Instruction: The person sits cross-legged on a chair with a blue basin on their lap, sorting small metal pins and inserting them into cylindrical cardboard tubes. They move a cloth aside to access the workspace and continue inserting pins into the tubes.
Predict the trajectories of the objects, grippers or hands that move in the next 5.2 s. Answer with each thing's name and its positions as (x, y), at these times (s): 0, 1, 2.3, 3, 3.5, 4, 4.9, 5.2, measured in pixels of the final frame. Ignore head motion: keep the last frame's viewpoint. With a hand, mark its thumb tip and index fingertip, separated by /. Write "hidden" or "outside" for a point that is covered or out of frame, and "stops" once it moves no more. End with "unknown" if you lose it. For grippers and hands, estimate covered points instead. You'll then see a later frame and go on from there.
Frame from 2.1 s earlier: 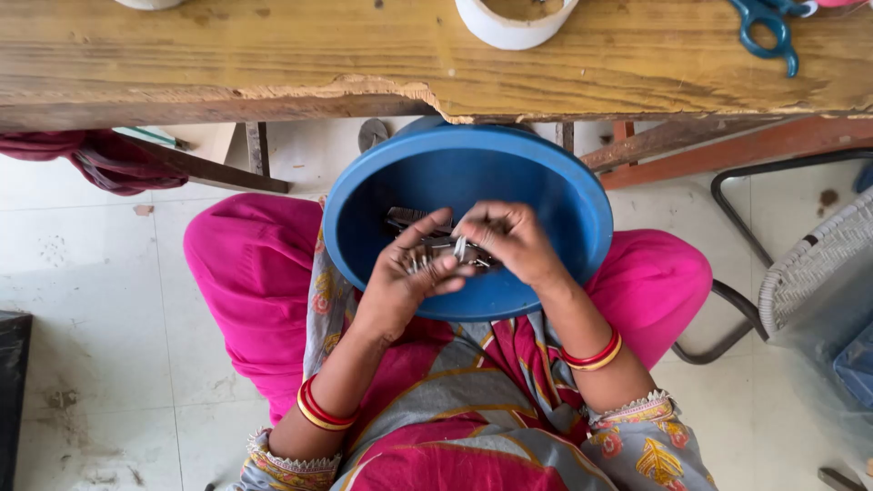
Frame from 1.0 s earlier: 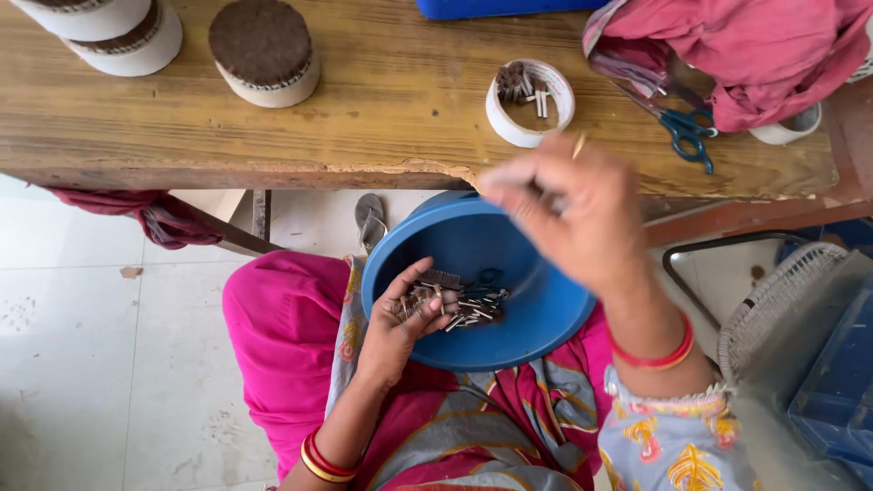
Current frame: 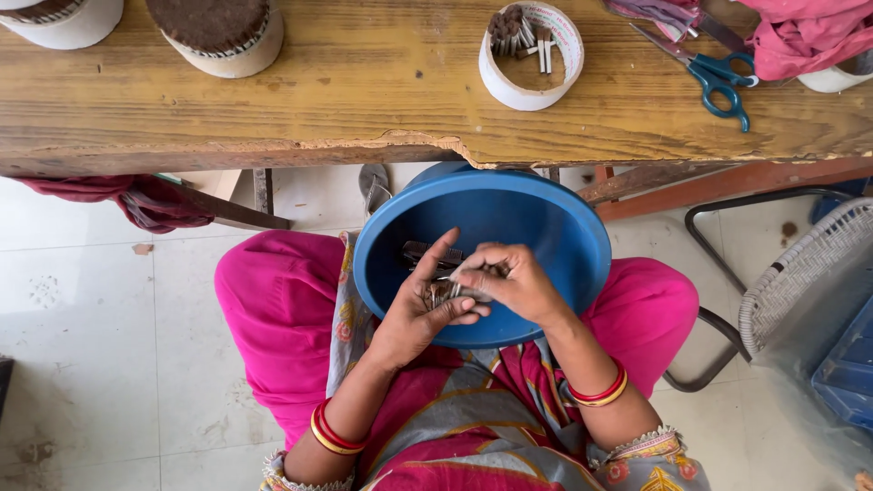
blue plastic basin: (482, 258) (482, 258) (482, 258) (482, 258) (487, 241) (498, 271) stops
white cardboard ring: (532, 55) (532, 55) (532, 55) (532, 55) (532, 55) (532, 55) (532, 55) (559, 69)
bunch of small metal pins: (447, 291) (438, 290) (437, 286) (472, 254) hidden hidden hidden hidden
left hand: (468, 301)/(452, 233) (452, 297)/(439, 240) (449, 293)/(435, 233) (409, 250)/(427, 222) (327, 270)/(322, 220) (326, 292)/(325, 248) (485, 29)/outside (510, 57)/(493, 23)
right hand: (466, 276)/(461, 272) (480, 260)/(477, 270) (459, 269)/(455, 267) (476, 226)/(464, 237) (438, 280)/(438, 274) (439, 307)/(439, 295) (541, 68)/(547, 32) (530, 61)/(525, 41)

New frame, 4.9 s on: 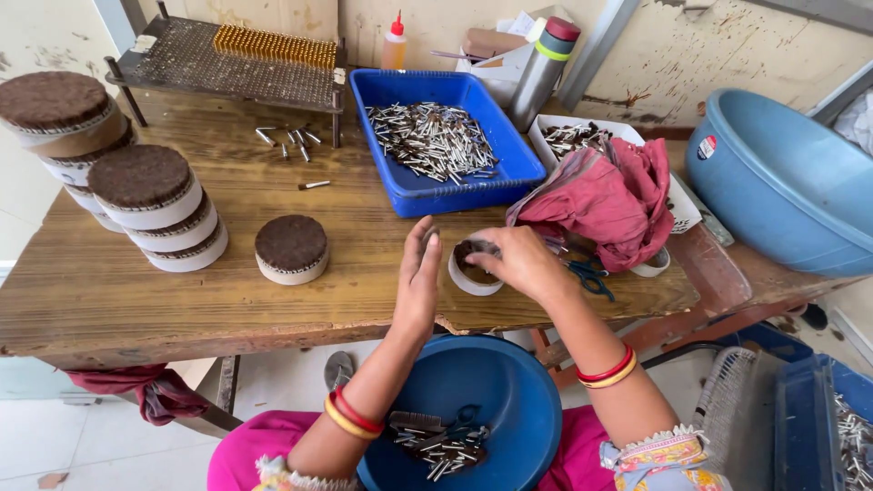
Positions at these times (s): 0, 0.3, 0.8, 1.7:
white cardboard ring: (476, 269) (481, 265) (476, 264) (460, 256)
bunch of small metal pins: hidden hidden (437, 279) (429, 296)
left hand: (433, 239)/(430, 218) (450, 253)/(437, 231) (429, 260)/(433, 246) (387, 277)/(408, 273)
right hand: (471, 259)/(472, 238) (463, 255)/(459, 243) (490, 260)/(471, 246) (452, 262)/(462, 248)

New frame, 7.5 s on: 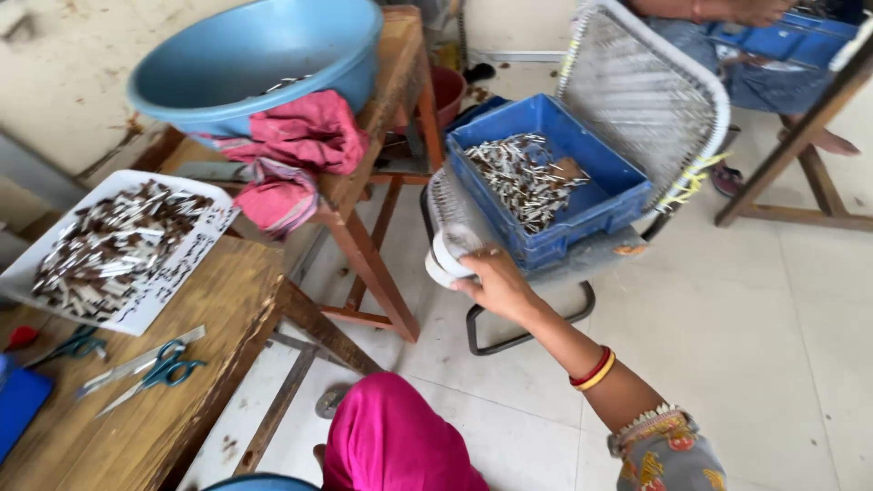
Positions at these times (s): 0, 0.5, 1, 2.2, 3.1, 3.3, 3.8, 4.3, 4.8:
white cardboard ring: (460, 250) (288, 182) (156, 326) (168, 342) stops
white cardboard ring: (446, 266) (282, 205) (160, 349) (177, 365) stops
right hand: (451, 287)/(462, 271) (293, 226)/(294, 207) (182, 365)/(156, 339) outside outside outside outside outside outside

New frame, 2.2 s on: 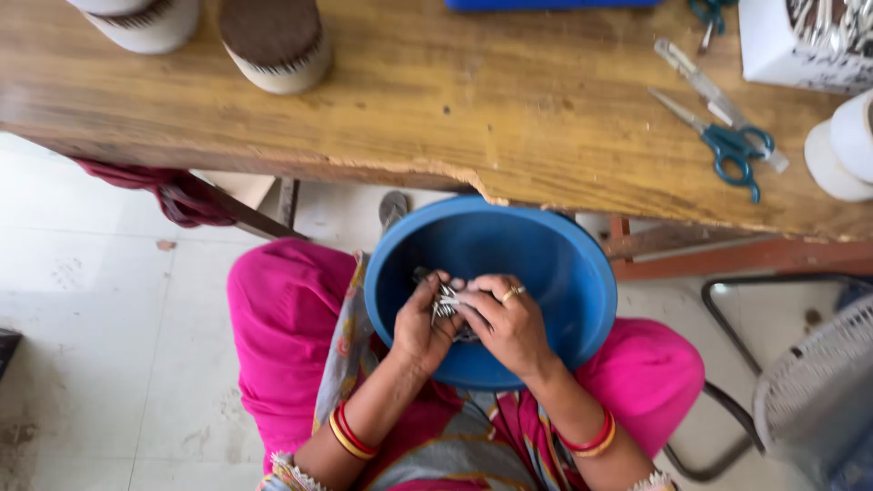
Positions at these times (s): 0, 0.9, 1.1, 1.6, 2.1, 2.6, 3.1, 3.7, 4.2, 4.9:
bunch of small metal pins: (446, 301) (454, 283) (450, 283) (462, 308) (464, 304) (461, 309) (457, 308) (460, 316) (450, 301) (461, 305)
left hand: (429, 274)/(443, 275) (461, 284)/(449, 232) (463, 276)/(468, 256) (479, 313)/(481, 271) (470, 293)/(474, 272) (481, 316)/(475, 259) (480, 318)/(471, 255) (486, 327)/(477, 260) (456, 293)/(453, 269) (474, 317)/(465, 259)
right hand: (459, 303)/(459, 291) (455, 283)/(446, 261) (467, 272)/(458, 264) (455, 342)/(447, 290) (486, 303)/(481, 286) (501, 294)/(492, 290) (506, 284)/(499, 285) (490, 298)/(482, 306) (512, 262)/(498, 280) (504, 277)/(499, 291)

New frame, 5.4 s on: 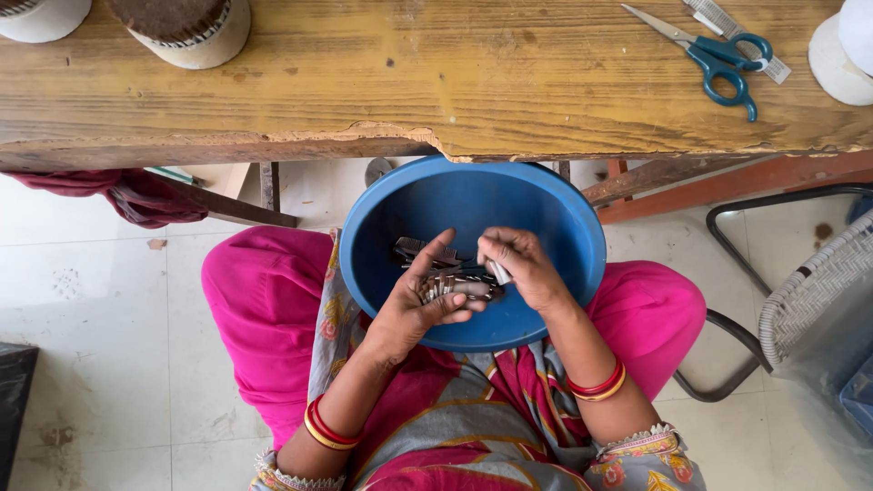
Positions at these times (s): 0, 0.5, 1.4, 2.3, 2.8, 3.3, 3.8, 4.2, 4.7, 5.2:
teal-handled scissors: hidden hidden hidden hidden hidden (532, 245) (516, 286) (524, 265) (542, 60) (513, 112)
cardboard tube packed with brown-tipped pins: hidden hidden hidden hidden outside outside (442, 30) (443, 78) (466, 83) (480, 83)
left hand: (459, 297)/(447, 235) (448, 284)/(438, 243) (463, 298)/(448, 238) (396, 294)/(403, 250) (223, 217)/(121, 149) outside (474, 79)/outside (469, 117)/(466, 6) (488, 134)/outside (484, 129)/outside
right hand: (476, 253)/(474, 268) (482, 251)/(477, 260) (491, 240)/(486, 257) (459, 250)/(458, 274) (465, 61)/(459, 15) (523, 277)/(517, 270) (529, 306)/(520, 281) (545, 293)/(533, 257) (552, 129)/(542, 70) (553, 119)/(539, 64)

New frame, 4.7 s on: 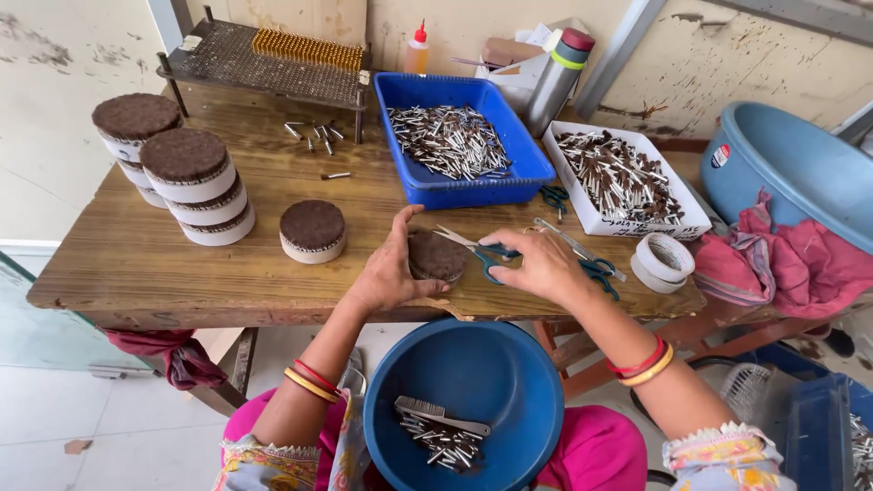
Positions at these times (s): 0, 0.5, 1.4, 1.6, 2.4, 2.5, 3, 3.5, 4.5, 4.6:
teal-handled scissors: (477, 250) (462, 277) (481, 253) (483, 252) (502, 243) (504, 241) (518, 234) stops
cardboard tube packed with brown-tipped pins: (435, 259) (443, 260) (440, 263) (444, 263) (449, 251) (450, 251) (440, 252) (439, 247) (431, 242) (428, 248)
left hand: (447, 290)/(414, 203) (444, 287)/(416, 200) (453, 292)/(428, 210) (453, 294)/(431, 207) (441, 204)/(466, 230) (443, 205)/(466, 229) (441, 208)/(460, 228) (438, 206)/(456, 220) (454, 245)/(432, 202) (452, 249)/(433, 212)
right hand: (487, 288)/(478, 255) (487, 282)/(476, 252) (498, 273)/(487, 248) (499, 273)/(487, 250) (461, 239)/(453, 207) (457, 250)/(452, 208) (430, 270)/(441, 205) (427, 262)/(438, 210) (521, 339)/(539, 308) (531, 383)/(558, 349)

